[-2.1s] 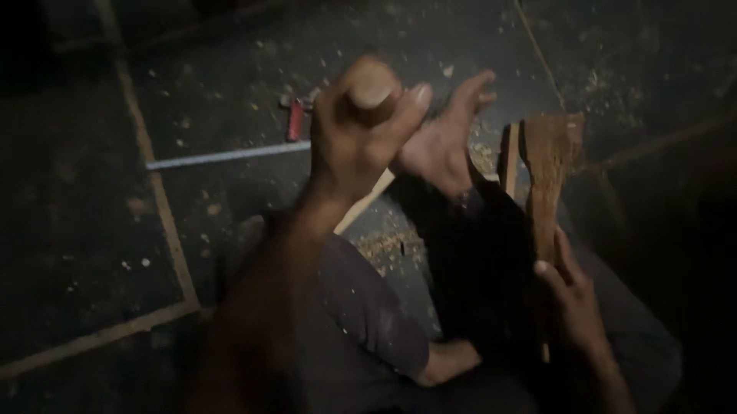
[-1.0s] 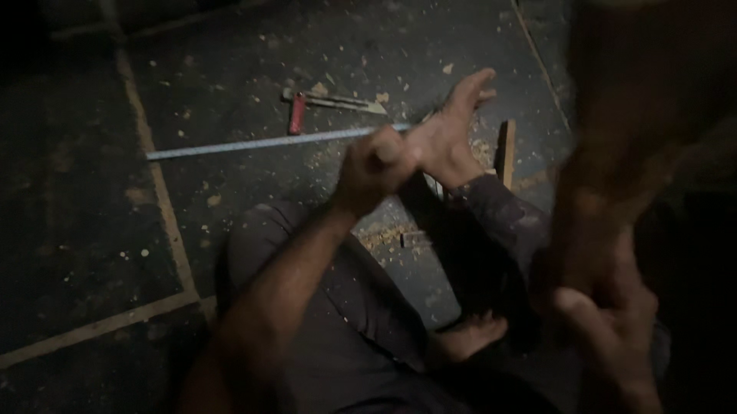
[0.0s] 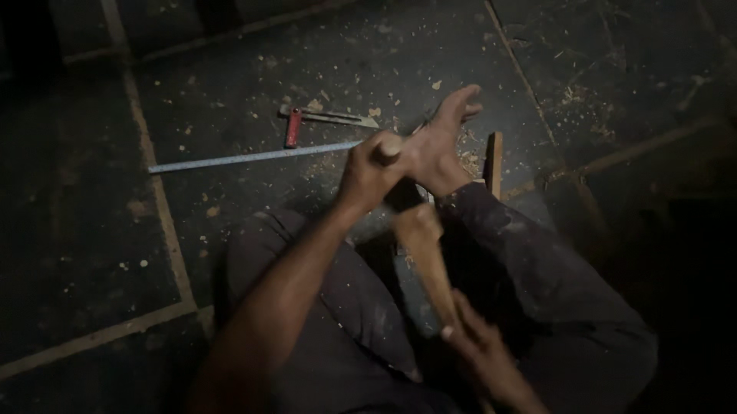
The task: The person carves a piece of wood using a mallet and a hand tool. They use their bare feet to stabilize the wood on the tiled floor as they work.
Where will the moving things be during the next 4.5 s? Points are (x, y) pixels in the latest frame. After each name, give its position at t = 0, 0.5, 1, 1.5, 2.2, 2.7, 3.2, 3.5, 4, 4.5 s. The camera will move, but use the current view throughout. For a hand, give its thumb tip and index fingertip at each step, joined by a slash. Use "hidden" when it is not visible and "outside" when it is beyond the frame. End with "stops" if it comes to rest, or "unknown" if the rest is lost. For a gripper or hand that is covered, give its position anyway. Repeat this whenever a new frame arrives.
wooden mallet: (432, 270) (425, 287) (538, 225) (395, 172) (471, 179) (514, 203) (515, 212) (515, 213) (514, 214) (402, 211)
wooden-handled chisel: (387, 153) (341, 139) (338, 138) (359, 154) (386, 174) (431, 104) (347, 123) (333, 136) (332, 167) (361, 153)
left hand: (406, 161)/(396, 155) (372, 142)/(344, 125) (369, 126)/(353, 138) (398, 168)/(386, 163) (408, 170)/(401, 162) (444, 120)/(435, 117) (400, 123)/(375, 105) (367, 125)/(351, 127) (373, 157)/(359, 158) (384, 184)/(377, 180)
right hand: (446, 325)/(455, 294) (441, 343)/(450, 321) (531, 331)/(537, 298) (453, 255)/(469, 192) (479, 254)/(498, 205) (512, 269)/(522, 240) (513, 272)/(520, 245) (512, 272)/(517, 248) (511, 275)/(517, 247) (463, 282)/(468, 224)

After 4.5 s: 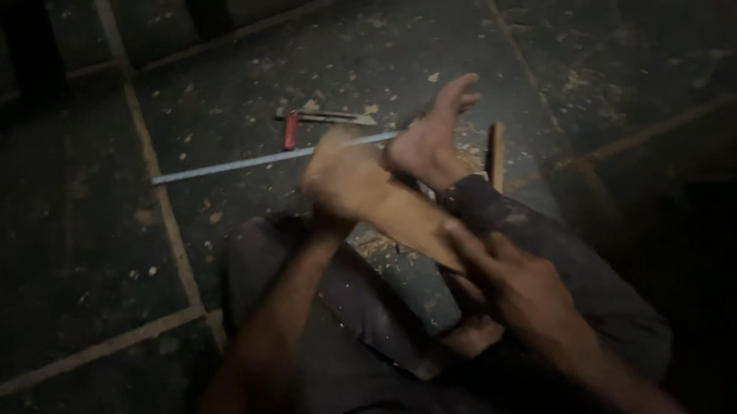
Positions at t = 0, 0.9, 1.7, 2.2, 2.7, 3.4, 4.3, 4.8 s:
wooden mallet: (394, 209) (517, 202) (521, 199) (523, 201) (520, 205) (513, 207) (511, 209) (511, 109)
wooden-handled chisel: (350, 152) (401, 126) (334, 160) (326, 168) (370, 170) (398, 116) (381, 222) (354, 177)
left hand: (376, 181)/(369, 177) (415, 136)/(414, 132) (370, 146)/(358, 156) (362, 159)/(353, 166) (400, 157)/(389, 163) (410, 130)/(402, 125) (412, 213)/(394, 216) (385, 171)/(372, 172)
right hand: (458, 279)/(460, 221) (524, 270)/(539, 239) (525, 266)/(540, 233) (527, 272)/(542, 239) (524, 276)/(539, 242) (521, 274)/(535, 241) (518, 277)/(534, 242) (490, 274)/(511, 215)

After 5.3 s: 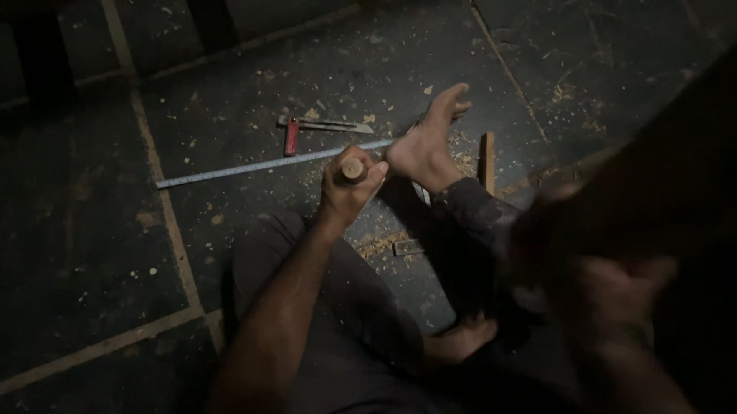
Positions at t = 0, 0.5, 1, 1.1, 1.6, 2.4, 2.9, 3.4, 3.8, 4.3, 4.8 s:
wooden mallet: (651, 184) (447, 143) (389, 163) (404, 147) (560, 148) (393, 162) (396, 161) (639, 180) (459, 136) (566, 110) (619, 144)
wooden-handled chisel: (352, 173) (372, 149) (369, 156) (368, 158) (364, 166) hidden hidden (364, 163) (347, 175) (375, 164) (370, 183)
left hand: (381, 168)/(368, 172) (394, 158)/(385, 156) (389, 167)/(376, 156) (389, 163)/(386, 169) (390, 162)/(376, 172) (390, 167)/(377, 176) (384, 174)/(377, 174) (385, 162)/(372, 164) (372, 169)/(363, 176) (383, 163)/(378, 171) (389, 177)/(380, 182)
right hand: (482, 246)/(502, 179) (469, 252)/(492, 186) (453, 248)/(453, 189) (453, 247)/(458, 183) (541, 266)/(578, 192) (453, 241)/(470, 175) (448, 245)/(446, 190) (513, 238)/(528, 181) (479, 235)/(501, 175) (542, 229)/(591, 157) (579, 242)/(629, 171)

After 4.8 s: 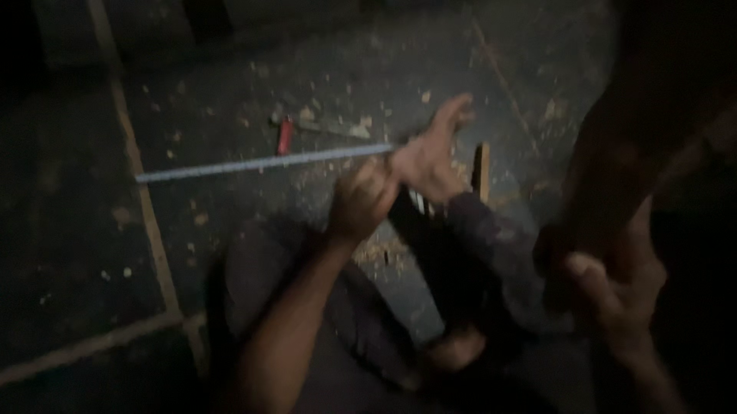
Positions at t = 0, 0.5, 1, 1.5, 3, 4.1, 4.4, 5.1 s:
wooden mallet: (622, 155) (430, 143) (440, 136) (435, 168) (461, 248) (382, 174) (558, 155) (513, 139)
wooden-handled chisel: (368, 184) (374, 166) (372, 167) (363, 170) (320, 187) (344, 179) (349, 177) (347, 184)
left hand: (387, 178)/(379, 183) (397, 167)/(389, 156) (388, 164)/(382, 164) (382, 172)/(377, 167) (362, 176)/(348, 184) (370, 174)/(365, 166) (385, 175)/(371, 177) (379, 179)/(363, 183)
right hand: (579, 250)/(631, 182) (477, 246)/(489, 189) (478, 234)/(486, 189) (446, 254)/(461, 203) (467, 325)/(469, 296) (430, 267)/(441, 204) (472, 251)/(505, 181) (500, 268)/(534, 201)

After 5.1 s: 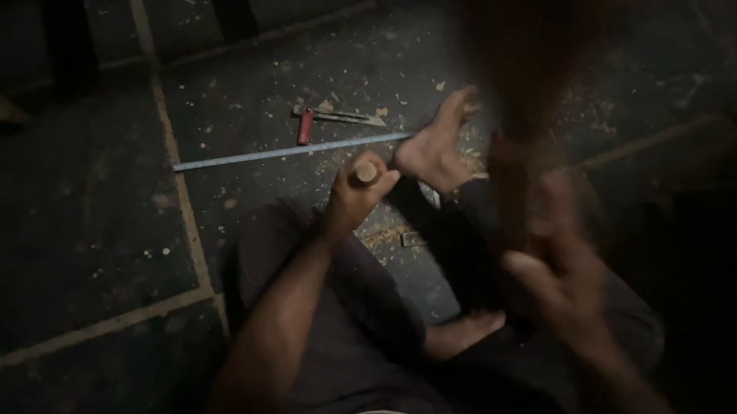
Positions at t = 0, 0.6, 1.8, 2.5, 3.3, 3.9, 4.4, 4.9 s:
wooden mallet: (521, 127) (597, 161) (497, 230) (569, 202) (618, 176) (657, 229) (505, 119) (417, 151)
wooden-handled chisel: (365, 176) (370, 176) (353, 108) (347, 127) (380, 161) (388, 157) (383, 161) (364, 174)
left hand: (396, 172)/(381, 175) (397, 177)/(382, 178) (378, 118)/(356, 98) (379, 122)/(362, 128) (406, 167)/(388, 164) (412, 160)/(394, 155) (401, 162)/(389, 162) (395, 174)/(387, 168)
right hand: (508, 252)/(543, 187) (512, 246)/(546, 187) (497, 310)/(492, 292) (513, 277)/(514, 271) (525, 242)/(555, 179) (525, 227)/(566, 169) (503, 230)/(538, 166) (463, 243)/(475, 179)

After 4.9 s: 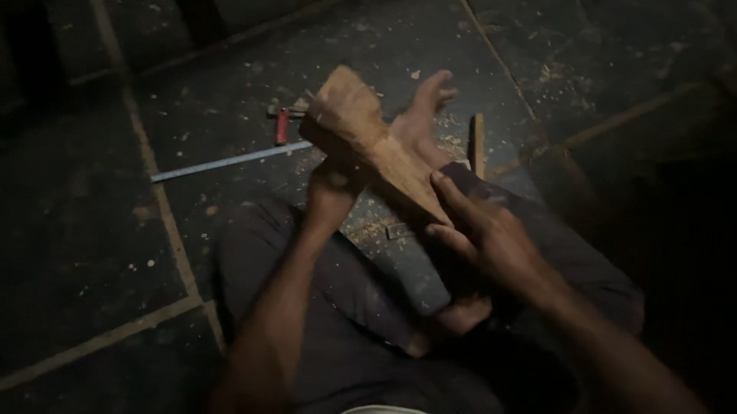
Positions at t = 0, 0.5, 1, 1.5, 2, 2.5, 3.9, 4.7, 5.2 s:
wooden mallet: (380, 152) (497, 116) (455, 120) (483, 179) (502, 162) (380, 183) (558, 142) (369, 150) (550, 158)
wooden-handled chisel: (336, 178) (342, 196) (349, 161) (303, 143) (323, 161) hidden (344, 161) stops
left hand: (366, 175)/(359, 170) (361, 177)/(354, 182) (374, 151)/(357, 153) (343, 131)/(325, 132) (355, 153)/(345, 158) (376, 170)/(368, 161) (367, 157)/(354, 164) (372, 157)/(367, 146) (370, 163)/(360, 167)
right hand: (434, 236)/(438, 174) (492, 210)/(545, 123) (484, 219)/(514, 151) (486, 246)/(503, 214) (499, 246)/(523, 198) (434, 260)/(435, 198) (522, 246)/(540, 192) (420, 234)/(427, 174) (475, 222)/(491, 183)

